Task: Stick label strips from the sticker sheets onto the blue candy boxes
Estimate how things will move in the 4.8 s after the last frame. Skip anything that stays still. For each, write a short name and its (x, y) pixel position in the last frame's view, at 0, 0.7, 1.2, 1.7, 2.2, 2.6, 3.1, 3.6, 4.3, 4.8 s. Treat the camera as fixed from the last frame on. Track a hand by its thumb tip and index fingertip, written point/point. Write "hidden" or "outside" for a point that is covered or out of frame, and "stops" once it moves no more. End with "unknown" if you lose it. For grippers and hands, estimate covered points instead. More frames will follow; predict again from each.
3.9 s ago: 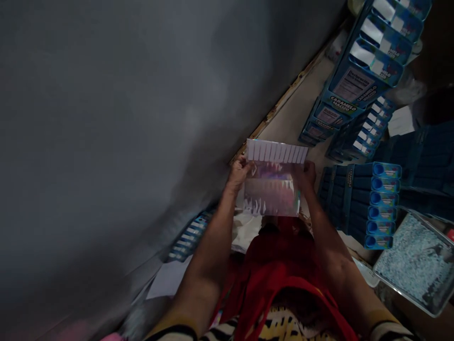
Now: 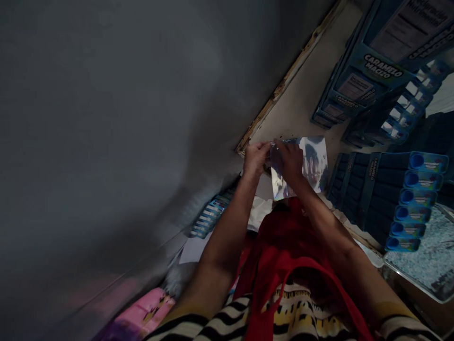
holographic sticker sheet: (301, 168) (299, 168) (300, 168) (302, 170) (296, 164) (289, 159) stops
holographic label strip: hidden hidden hidden hidden (294, 170) (324, 191) (365, 211) (426, 176) (409, 162) (403, 160)
holographic label strip: hidden hidden hidden hidden (300, 203) (327, 247) (397, 284) (433, 216) (415, 192) (412, 188)
right hand: (275, 151)/(274, 142) (276, 149)/(271, 138) (272, 154)/(268, 145) (274, 147)/(274, 150) (305, 175)/(302, 177) (336, 201)/(333, 199) (394, 227)/(381, 222) (453, 176)/(438, 180) (429, 158)/(418, 162) (422, 158)/(436, 156)

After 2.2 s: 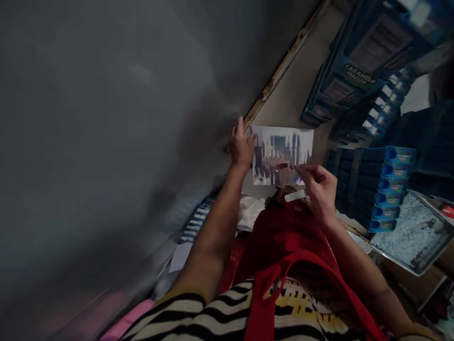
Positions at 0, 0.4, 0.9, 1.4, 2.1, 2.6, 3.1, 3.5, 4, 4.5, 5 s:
holographic label strip: (287, 167) (316, 184) (353, 200) (401, 167) (388, 156) (383, 154) (394, 156) stops
holographic label strip: (294, 196) (322, 234) (383, 259) (411, 201) (396, 181) (394, 178) (409, 178) (414, 182) (404, 177) (397, 174) (389, 171)
right hand: (298, 171)/(295, 173) (326, 191)/(324, 191) (373, 209)/(364, 206) (419, 165)/(408, 169) (401, 151)/(394, 155) (396, 152)/(408, 149) (417, 149)/(424, 148) (424, 164)/(420, 151) (402, 170)/(422, 160) (394, 167)/(419, 161) (403, 167)/(412, 166)

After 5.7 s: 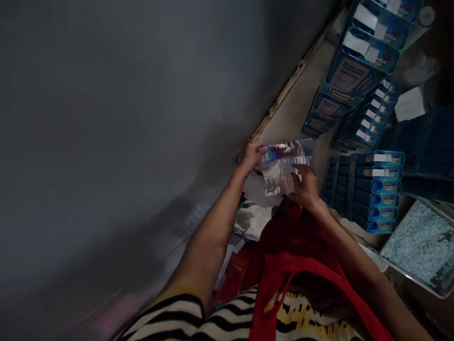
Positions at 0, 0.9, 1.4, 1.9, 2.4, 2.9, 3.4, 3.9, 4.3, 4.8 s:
holographic label strip: hidden (277, 167) (306, 189) (373, 200) (374, 186) (371, 184) (380, 187) stops
holographic label strip: hidden hidden hidden (381, 235) (380, 211) (384, 206) (400, 220) (385, 208) (382, 204) (380, 201)
right hand: (293, 174)/(289, 166) (284, 170)/(283, 170) (312, 194)/(313, 197) (388, 200)/(379, 200) (386, 183)/(382, 186) (382, 182)/(394, 179) (403, 184)/(406, 183) (389, 197)/(402, 194) (384, 193)/(397, 193) (385, 196)/(391, 193)

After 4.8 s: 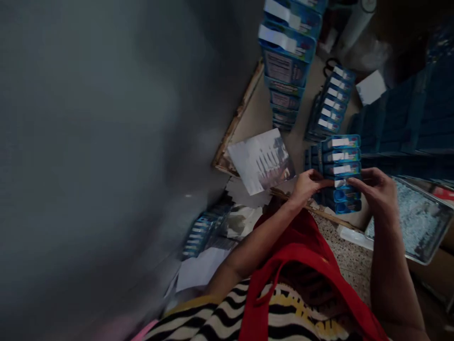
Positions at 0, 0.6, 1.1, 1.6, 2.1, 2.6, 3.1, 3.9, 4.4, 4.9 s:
holographic sticker sheet: (261, 160) (262, 163) (259, 178) (261, 161) (254, 159) stops
holographic label strip: hidden hidden hidden (261, 177) (276, 188) (332, 205) (334, 197) (341, 196) stops
holographic label strip: hidden hidden hidden hidden hidden (339, 236) (346, 230) (358, 220) (340, 219) (338, 210)
left hand: (337, 181)/(322, 181) (245, 152)/(243, 154) (240, 162)/(243, 162) (240, 145)/(239, 142) (272, 183)/(269, 178) (322, 202)/(316, 204) (331, 198)/(322, 200) (335, 216)/(327, 206) (338, 225)/(331, 227) (333, 212)/(324, 215)
right hand: (346, 178)/(354, 174) (272, 176)/(267, 169) (249, 165)/(243, 156) (263, 174)/(265, 175) (278, 194)/(282, 196) (341, 204)/(340, 205) (344, 191)/(344, 194) (365, 190)/(373, 190) (352, 214)/(365, 200) (348, 202)/(360, 198)

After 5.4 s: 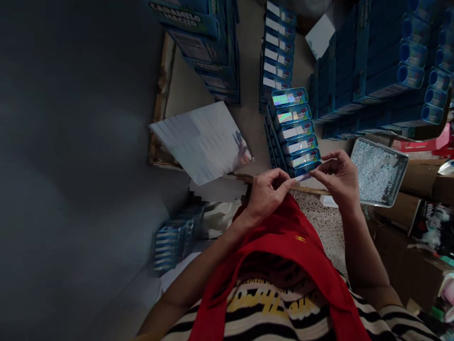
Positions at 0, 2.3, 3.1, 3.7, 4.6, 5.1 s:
holographic sticker sheet: (203, 142) (203, 142) (211, 155) (213, 142) (206, 138) (206, 138)
holographic label strip: (302, 177) (278, 45) stops
holographic label strip: hidden hidden hidden (207, 132) (275, 118) (271, 116)
left hand: (296, 180)/(289, 186) (229, 83)/(231, 85) (184, 117)/(190, 118) (181, 104)/(186, 105) (264, 112)/(263, 120) (262, 112)/(260, 116)

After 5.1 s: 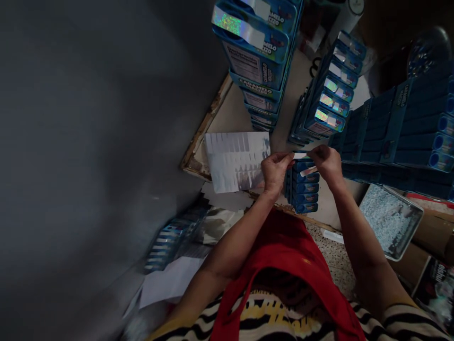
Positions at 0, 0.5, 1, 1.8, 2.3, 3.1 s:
left hand: (294, 153)/(290, 155) (291, 155)/(287, 157) (306, 172)/(300, 175) (294, 163)/(291, 167) (297, 164)/(289, 167) (246, 140)/(249, 142)
right hand: (308, 153)/(309, 157) (310, 149)/(323, 152) (311, 151)/(322, 158) (309, 164)/(318, 158) (309, 162)/(324, 160) (262, 150)/(256, 140)

